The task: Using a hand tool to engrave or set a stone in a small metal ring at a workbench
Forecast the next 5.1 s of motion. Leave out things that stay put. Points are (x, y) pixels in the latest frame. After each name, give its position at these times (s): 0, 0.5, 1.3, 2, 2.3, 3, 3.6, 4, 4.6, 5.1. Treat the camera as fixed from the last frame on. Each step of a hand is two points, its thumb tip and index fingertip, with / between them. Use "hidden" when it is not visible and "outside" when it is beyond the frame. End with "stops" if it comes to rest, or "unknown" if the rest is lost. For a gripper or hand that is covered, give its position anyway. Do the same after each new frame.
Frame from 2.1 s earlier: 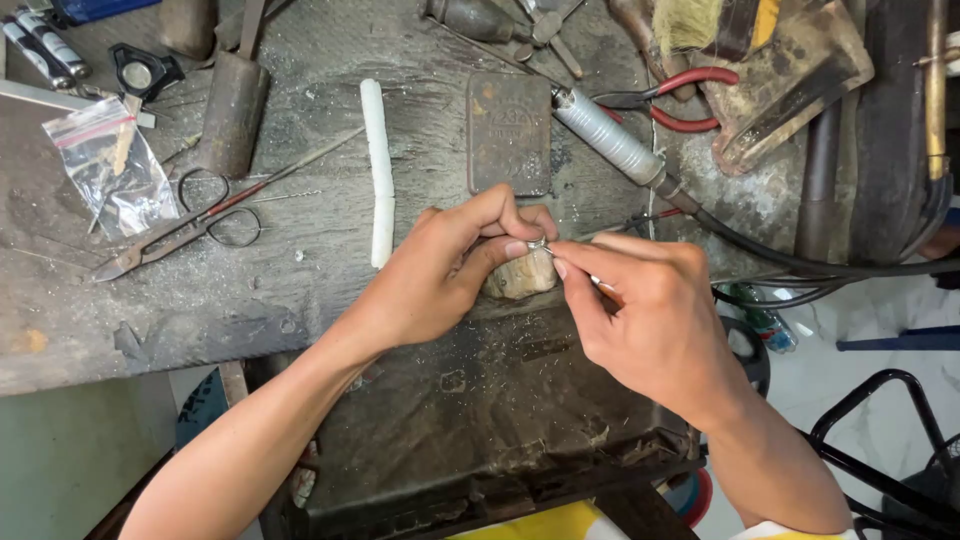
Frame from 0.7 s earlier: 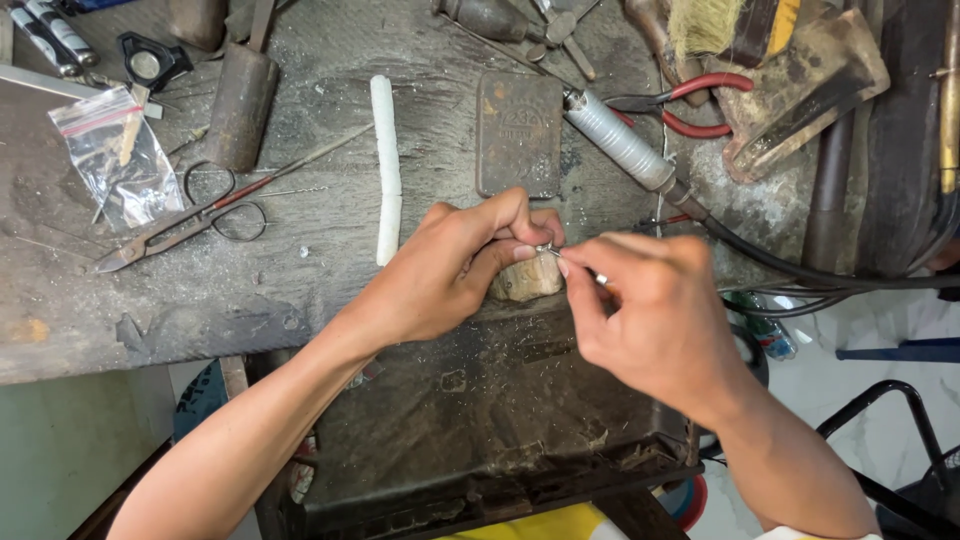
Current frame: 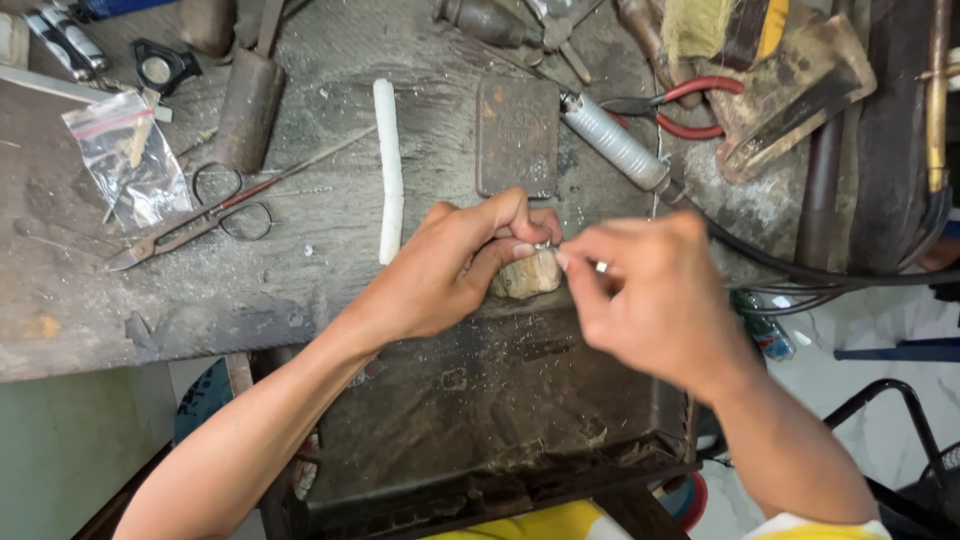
right hand: (569, 248)/(551, 265) (568, 247)/(578, 272) (568, 250)/(554, 276) (571, 260)/(557, 248) (569, 256)/(560, 250) (569, 257)/(557, 252) (567, 253)/(559, 262) (565, 249)/(553, 255) (570, 251)/(558, 267) (570, 256)/(586, 287)

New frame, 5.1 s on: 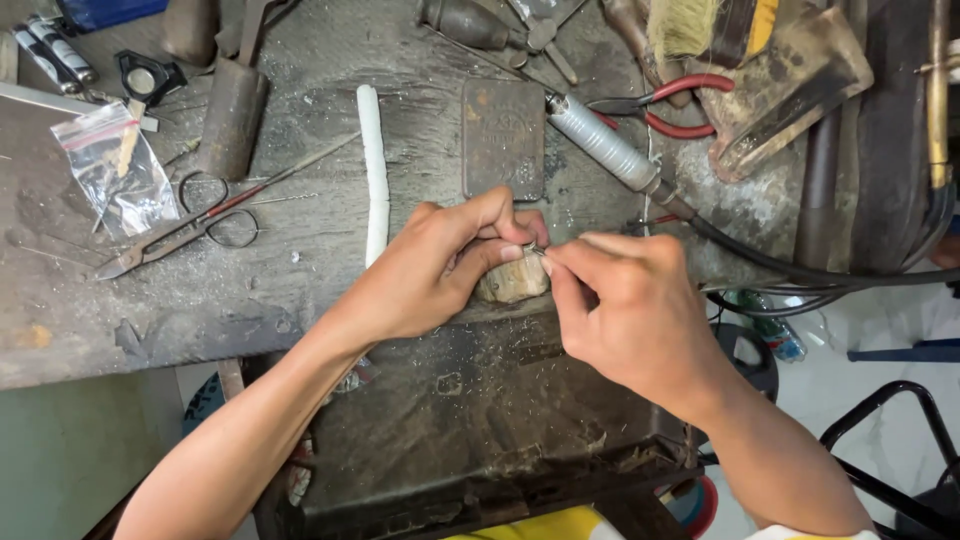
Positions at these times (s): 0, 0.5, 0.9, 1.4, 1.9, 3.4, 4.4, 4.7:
wooden-handled graver: (585, 285) (589, 268) (592, 280) (591, 279) (590, 280) (592, 278) (598, 259) (594, 268)
left hand: (519, 242)/(502, 246) (518, 239)/(502, 246) (515, 236)/(522, 239) (519, 237)/(533, 232) (515, 245)/(514, 246) (519, 244)/(505, 247) stops
right hand: (554, 255)/(571, 287) (555, 253)/(540, 253) (554, 260)/(542, 245) (552, 256)/(540, 244) (551, 257)/(538, 242) (555, 259)/(541, 254) (554, 252)/(541, 262) (553, 250)/(538, 264)

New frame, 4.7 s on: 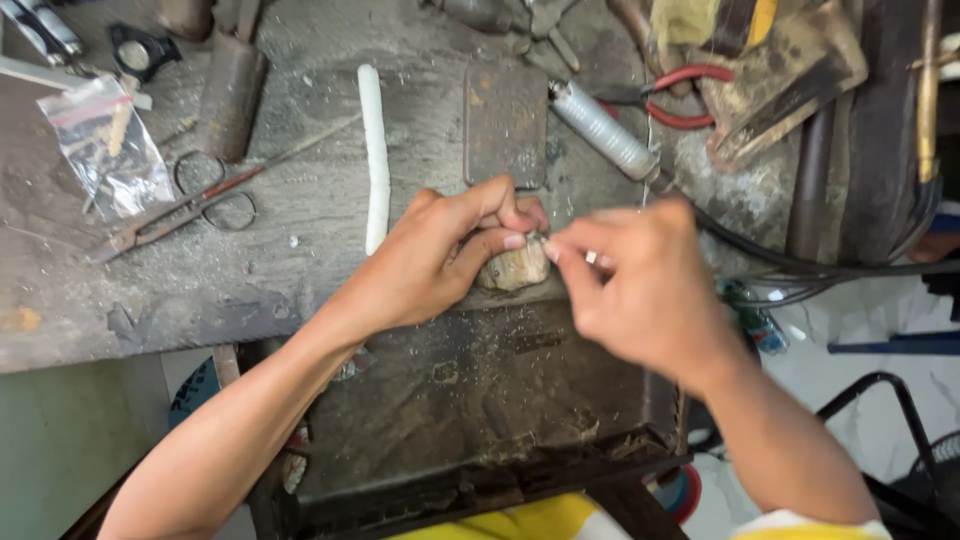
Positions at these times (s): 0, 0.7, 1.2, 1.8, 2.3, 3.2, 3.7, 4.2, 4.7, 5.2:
wooden-handled graver: (594, 258) (599, 248) (597, 268) (629, 243) (635, 188) (643, 99) stops
left hand: (523, 236)/(504, 240) (524, 237)/(510, 240) (521, 232)/(518, 232) (516, 228)/(531, 229) (515, 222)/(528, 225) (519, 244)/(534, 220) (530, 244)/(531, 226) stops
right hand: (554, 240)/(539, 254) (556, 241)/(541, 256) (560, 249)/(546, 238) (587, 224)/(576, 200) (625, 94)/(618, 64) (614, 201)/(579, 199) (573, 178)/(537, 157) (611, 236)/(588, 206) stops

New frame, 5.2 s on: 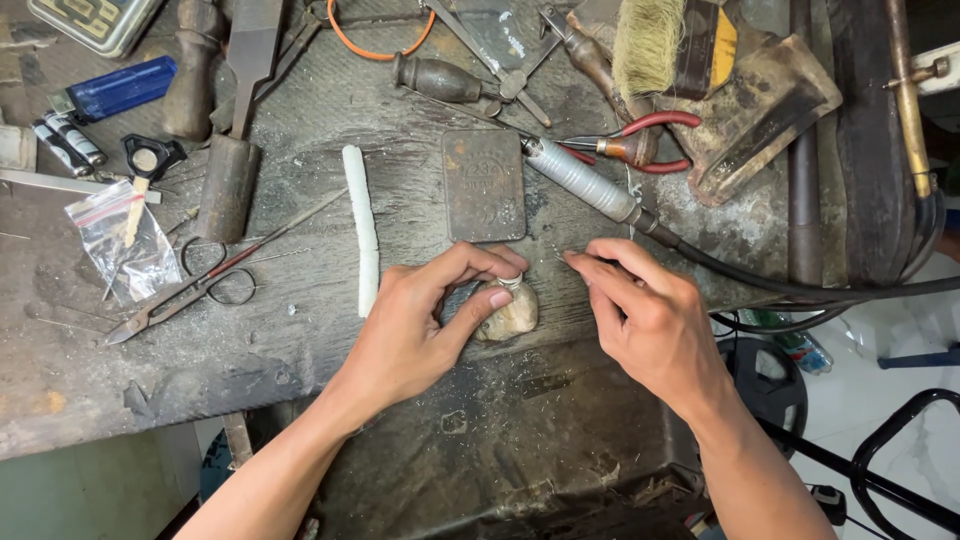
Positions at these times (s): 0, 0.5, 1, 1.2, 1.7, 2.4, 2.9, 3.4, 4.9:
right hand: (592, 275)/(568, 255) (596, 277)/(583, 259) (566, 302)/(546, 282) (560, 299)/(539, 281) (559, 298)/(539, 281) (561, 295)/(536, 280) (557, 298)/(536, 286) (554, 302)/(533, 293) (570, 301)/(546, 278)

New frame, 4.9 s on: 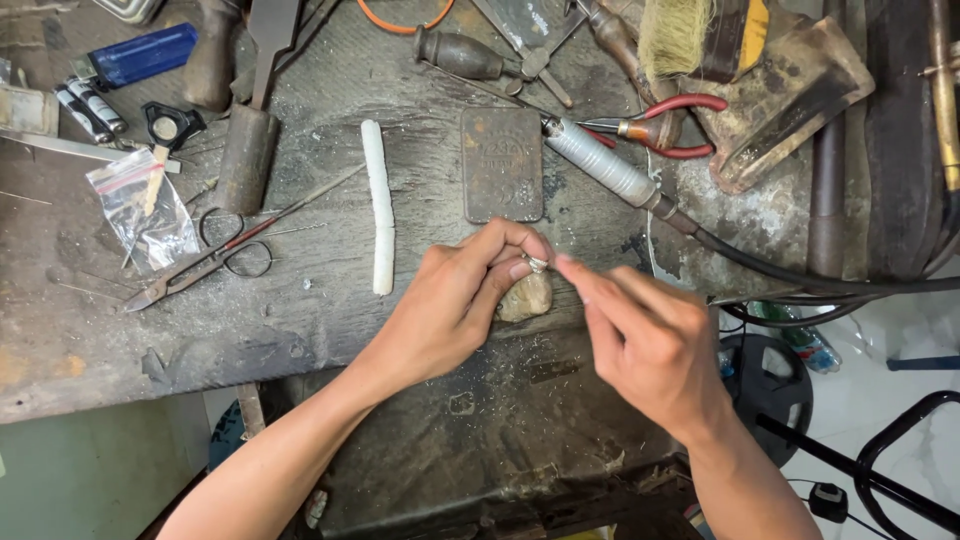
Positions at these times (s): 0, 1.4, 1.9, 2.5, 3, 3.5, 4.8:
right hand: (587, 284)/(564, 260) (608, 273)/(586, 246) (595, 270)/(577, 249) (594, 286)/(578, 268) (582, 285)/(554, 264) (577, 283)/(554, 263) (573, 295)/(545, 270)

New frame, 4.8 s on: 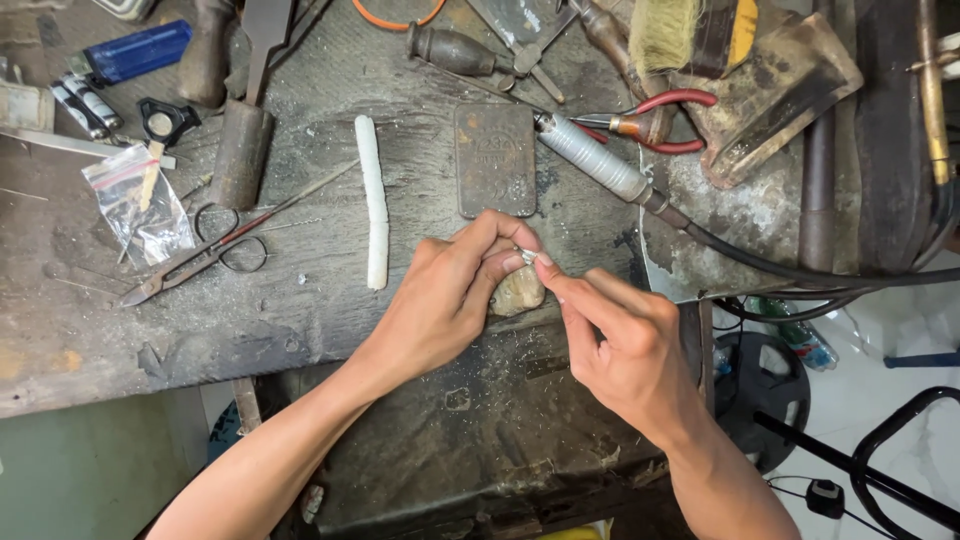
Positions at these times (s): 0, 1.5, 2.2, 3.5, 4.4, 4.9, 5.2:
wooden-handled graver: (626, 126) hidden (578, 294) (576, 293) stops
left hand: (516, 250)/(529, 249) (507, 258)/(503, 265) (505, 261)/(506, 264) (500, 263)/(502, 264) stops
right hand: (564, 288)/(536, 263) (634, 145)/(612, 104) (542, 276)/(532, 264) (545, 280)/(541, 280) stops

